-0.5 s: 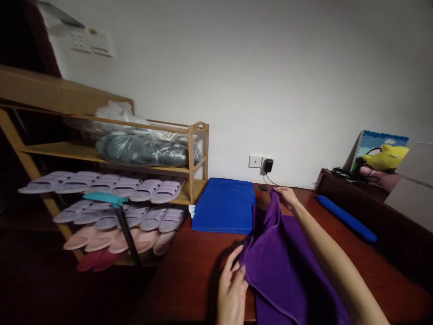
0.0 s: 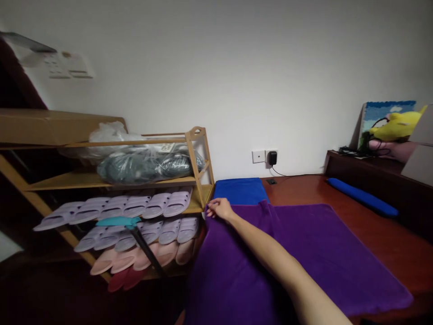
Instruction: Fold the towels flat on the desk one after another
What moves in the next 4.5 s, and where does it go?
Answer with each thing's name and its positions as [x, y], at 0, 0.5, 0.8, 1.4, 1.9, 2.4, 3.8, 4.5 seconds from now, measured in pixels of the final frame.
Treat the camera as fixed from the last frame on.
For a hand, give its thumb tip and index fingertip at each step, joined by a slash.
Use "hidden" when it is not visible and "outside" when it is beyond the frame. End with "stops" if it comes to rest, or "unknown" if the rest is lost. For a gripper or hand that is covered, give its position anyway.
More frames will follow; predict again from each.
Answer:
purple towel: [291, 253] [267, 260] [276, 256] [277, 245] [279, 244] [277, 240] [284, 248] [290, 241]
right hand: [204, 204]/[205, 206] [322, 213]/[322, 207] [330, 222]/[327, 211] [336, 205]/[333, 201] [338, 204]/[337, 203] [337, 193]/[337, 194] unknown

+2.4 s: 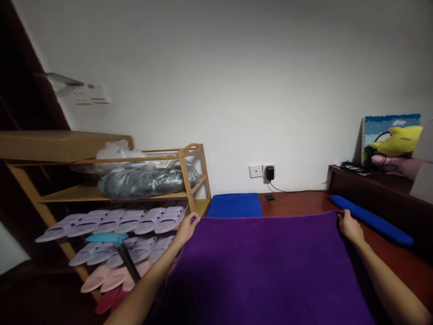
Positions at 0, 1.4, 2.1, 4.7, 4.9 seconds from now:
purple towel: [269, 267] [277, 278] [282, 271] [276, 276] [267, 274]
left hand: [199, 218]/[199, 221] [276, 234]/[272, 223] [278, 288]/[275, 252] [266, 198]/[266, 198] [260, 188]/[260, 187]

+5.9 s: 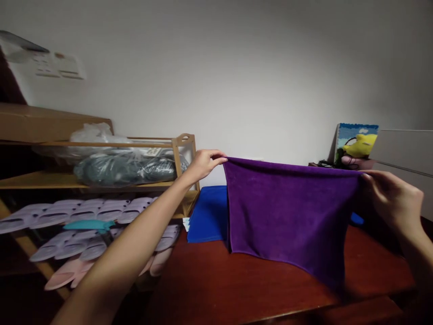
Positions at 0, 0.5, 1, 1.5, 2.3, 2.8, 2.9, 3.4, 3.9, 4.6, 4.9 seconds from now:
purple towel: [288, 215] [284, 207] [290, 211] [280, 259] [254, 275] [250, 259] [249, 260] [253, 266] [247, 269] [245, 263] [245, 262]
left hand: [228, 160]/[227, 160] [219, 158]/[221, 160] [209, 153]/[211, 159] [170, 181]/[176, 184] [205, 219]/[200, 228] [210, 206]/[208, 203] [210, 206]/[209, 204] [228, 221]/[227, 211] [242, 221]/[243, 212] [214, 286]/[225, 258] outside/[217, 283]

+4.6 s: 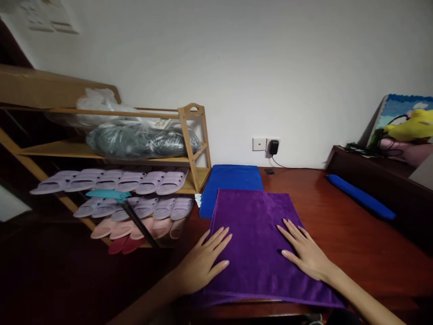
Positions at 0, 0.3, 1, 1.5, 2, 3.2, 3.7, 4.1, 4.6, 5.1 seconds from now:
purple towel: [256, 244] [256, 244] [260, 248] [256, 245] [256, 237] [237, 192] [238, 189] [238, 195] stops
left hand: [225, 263]/[235, 238] [213, 299]/[228, 261] [213, 220]/[218, 215] [226, 188]/[223, 189] [215, 179]/[209, 178] [192, 145]/[188, 145] [206, 146]/[206, 145] unknown
right hand: [285, 254]/[280, 228] [301, 292]/[293, 254] [308, 228]/[298, 219] [283, 195]/[287, 196] [295, 186]/[294, 188] [283, 151]/[286, 155] [271, 152]/[274, 154] [259, 173]/[262, 165] [253, 177]/[257, 174] [245, 182]/[249, 177]

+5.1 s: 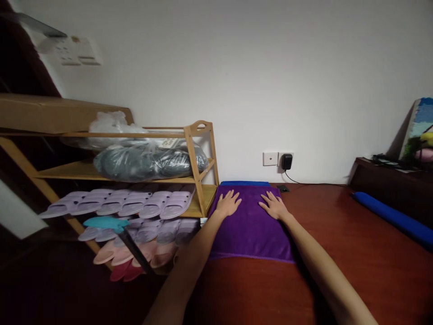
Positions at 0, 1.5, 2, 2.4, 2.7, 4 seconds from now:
purple towel: [250, 222] [260, 237] stops
blue towel: [395, 218] [389, 228] [357, 298] [314, 295] [296, 304] outside
left hand: [241, 199]/[240, 193] [245, 215]/[242, 204] [249, 221]/[253, 210] outside outside [225, 289]/[230, 284]
right hand: [259, 202]/[261, 195] [401, 260]/[413, 265] outside outside outside/[342, 305] [343, 305]/[336, 302]

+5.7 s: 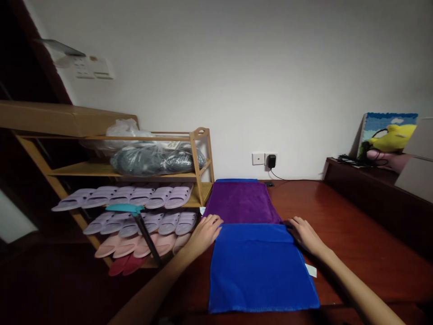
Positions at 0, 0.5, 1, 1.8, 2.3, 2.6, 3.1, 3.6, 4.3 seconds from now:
blue towel: [260, 267] [260, 267] [260, 262] [259, 257] [258, 254] [257, 251] [259, 258] [259, 255] [266, 262]
left hand: [221, 227]/[224, 226] [218, 242]/[224, 240] [219, 217]/[223, 217] [221, 224]/[227, 221] [224, 202]/[228, 200] [234, 208]/[237, 197] [243, 237]/[245, 219] [227, 318]/[237, 290] [226, 276]/[226, 273]
right hand: [290, 228]/[286, 225] [293, 242]/[286, 240] [298, 222]/[290, 218] [285, 226]/[283, 227] [281, 203]/[279, 204] [271, 207]/[270, 199] [272, 208]/[271, 201] [283, 205]/[285, 205] [326, 252]/[333, 257]

